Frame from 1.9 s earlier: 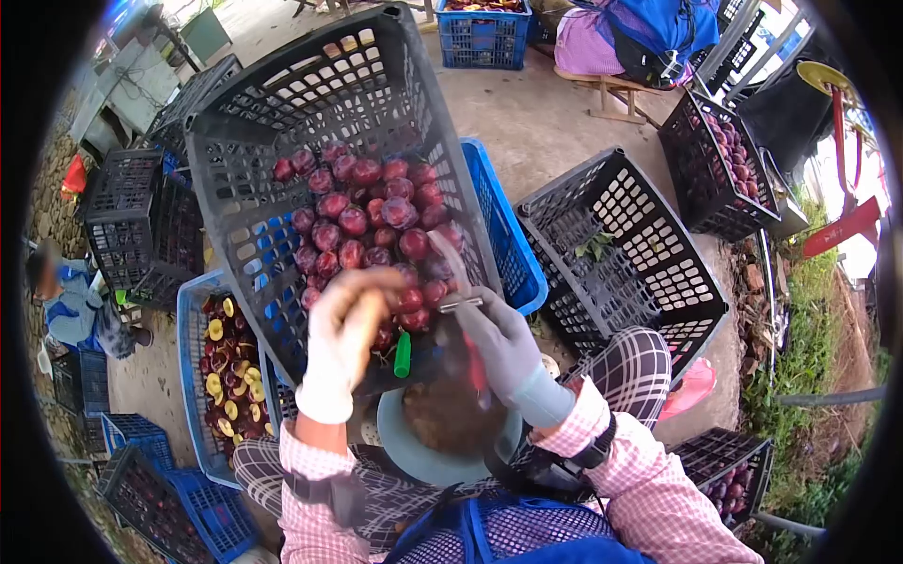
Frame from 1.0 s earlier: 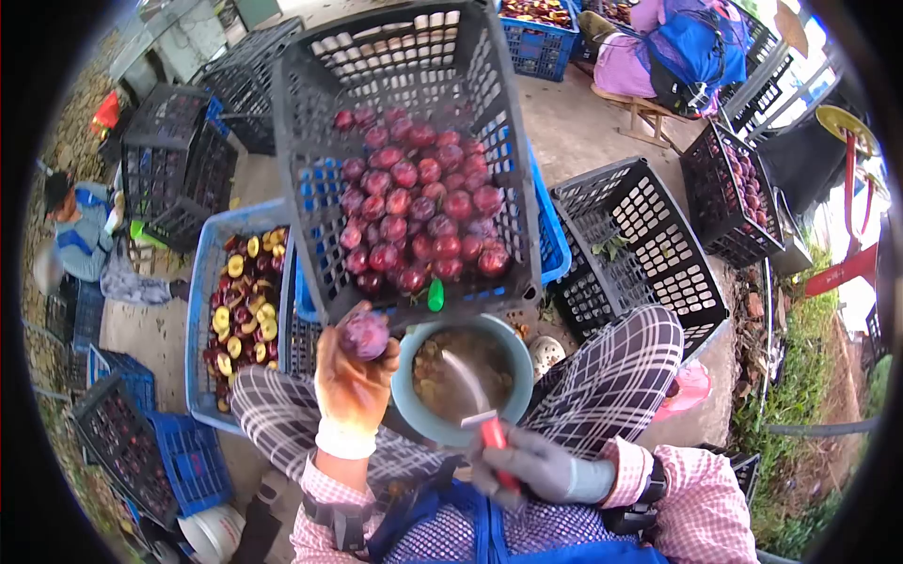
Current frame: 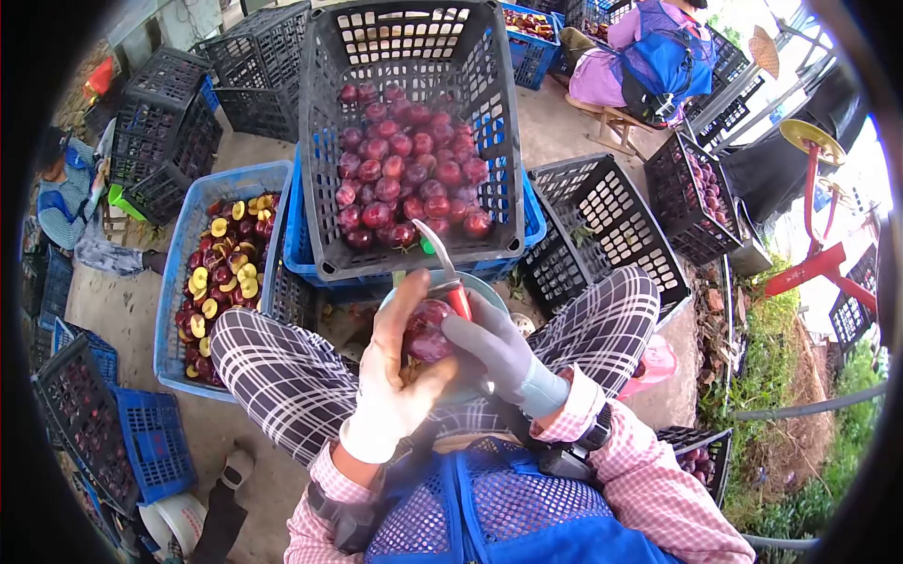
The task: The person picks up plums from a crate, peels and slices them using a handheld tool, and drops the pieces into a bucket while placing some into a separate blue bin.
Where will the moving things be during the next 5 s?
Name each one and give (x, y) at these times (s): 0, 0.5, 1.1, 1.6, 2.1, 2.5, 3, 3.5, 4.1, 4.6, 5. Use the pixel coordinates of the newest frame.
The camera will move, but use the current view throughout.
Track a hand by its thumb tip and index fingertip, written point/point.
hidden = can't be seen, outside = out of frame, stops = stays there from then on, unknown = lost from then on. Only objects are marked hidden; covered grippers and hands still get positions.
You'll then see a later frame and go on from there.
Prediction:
red-handled curved knife: (453, 282) (425, 323) (412, 297) (430, 286) (450, 332) (450, 322) (444, 318) (447, 322) (447, 320) (434, 281) (442, 306)
dark red plum: (429, 331) (389, 321) (392, 316) (418, 299) (410, 283) (430, 285) (426, 291) (424, 294) (418, 291) (418, 303) (426, 324)
left hand: (452, 358)/(413, 280) (351, 305)/(382, 280) (359, 301)/(384, 278) (393, 299)/(411, 274) (375, 296)/(397, 265) (400, 303)/(414, 266) (433, 301)/(426, 269) (404, 297)/(419, 276) (394, 293)/(419, 272) (409, 299)/(417, 280) (394, 285)/(424, 294)
right hand: (446, 317)/(440, 303) (429, 342)/(437, 328) (420, 331)/(410, 338) (431, 323)/(445, 271) (451, 351)/(465, 344) (448, 342)/(469, 340) (443, 338)/(463, 335) (447, 343)/(466, 340) (450, 338)/(465, 336) (414, 315)/(441, 298) (433, 315)/(439, 295)

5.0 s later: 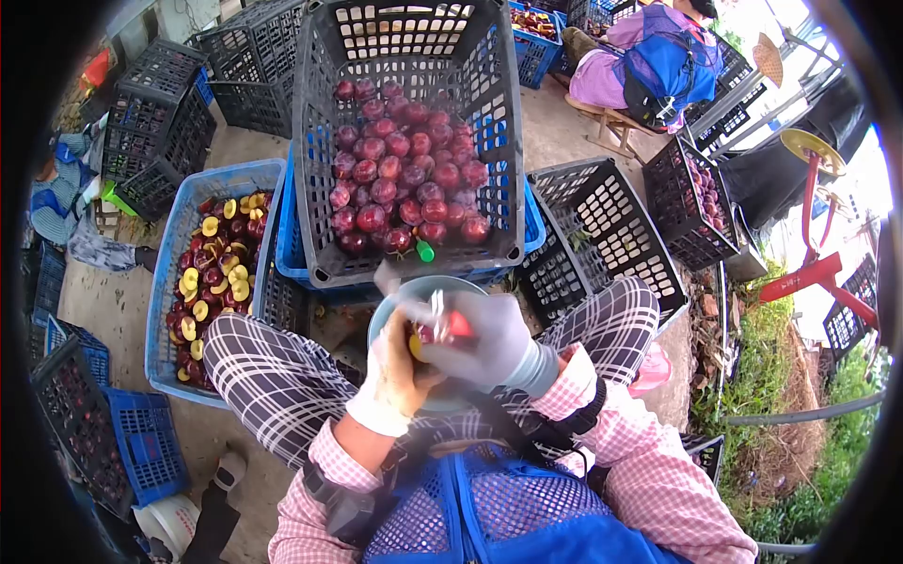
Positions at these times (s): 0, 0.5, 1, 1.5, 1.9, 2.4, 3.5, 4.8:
red-handled curved knife: (440, 319) (475, 276) (438, 176) (446, 196) stops
green-handled pitting tool: (425, 250) (425, 250) (425, 250) (423, 234) (431, 309) (412, 344) (399, 348) (419, 216)
dark red plum: (425, 340) (375, 318) (345, 317) (338, 319) (373, 318) (389, 330) (377, 326) hidden
left hand: (391, 296)/(421, 306) (361, 298)/(387, 295) (324, 298)/(354, 297) (310, 298)/(352, 296) (332, 285)/(379, 279) (359, 296)/(400, 305) (347, 296)/(380, 310) (346, 225)/(356, 221)
right hand: (432, 330)/(438, 309) (479, 253)/(453, 243) (436, 189)/(447, 181) (424, 234)/(441, 232) (420, 327)/(424, 310) (406, 362)/(431, 347) (392, 357)/(401, 353) (419, 223)/(421, 209)

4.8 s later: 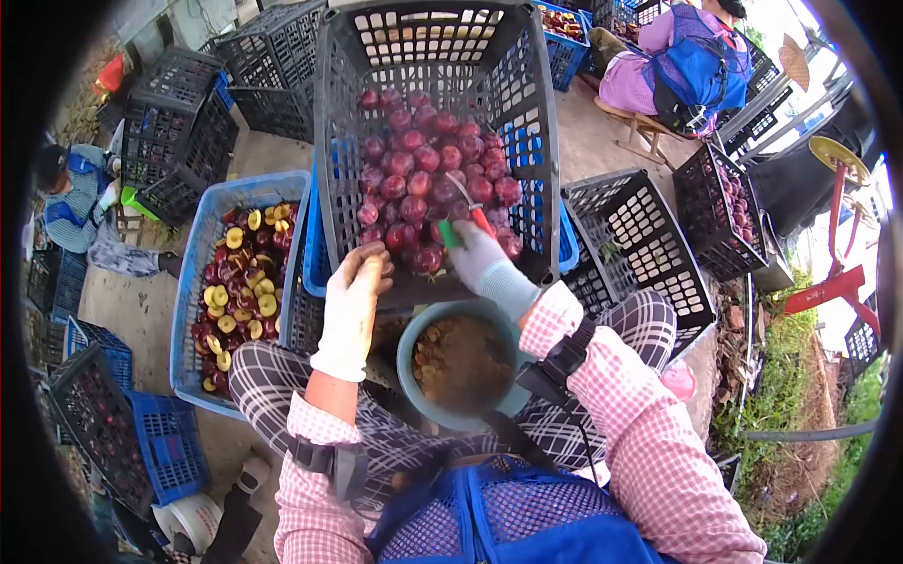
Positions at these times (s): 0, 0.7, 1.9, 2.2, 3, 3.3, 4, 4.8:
green-handled pitting tool: (449, 234) (435, 265) (435, 265) (435, 265) hidden hidden hidden hidden
stained white work glove: hidden (435, 295) (489, 264) (511, 251) (409, 199) (425, 220) stops
left hand: (374, 255)/(384, 248) (416, 186)/(458, 192) outside outside (416, 73)/(446, 127) (438, 99)/(475, 131) outside/(391, 28) (450, 8)/(475, 104)
right hand: (449, 245)/(451, 230) (474, 239)/(473, 222) outside outside/(494, 15) (504, 2)/(448, 37) outside unknown

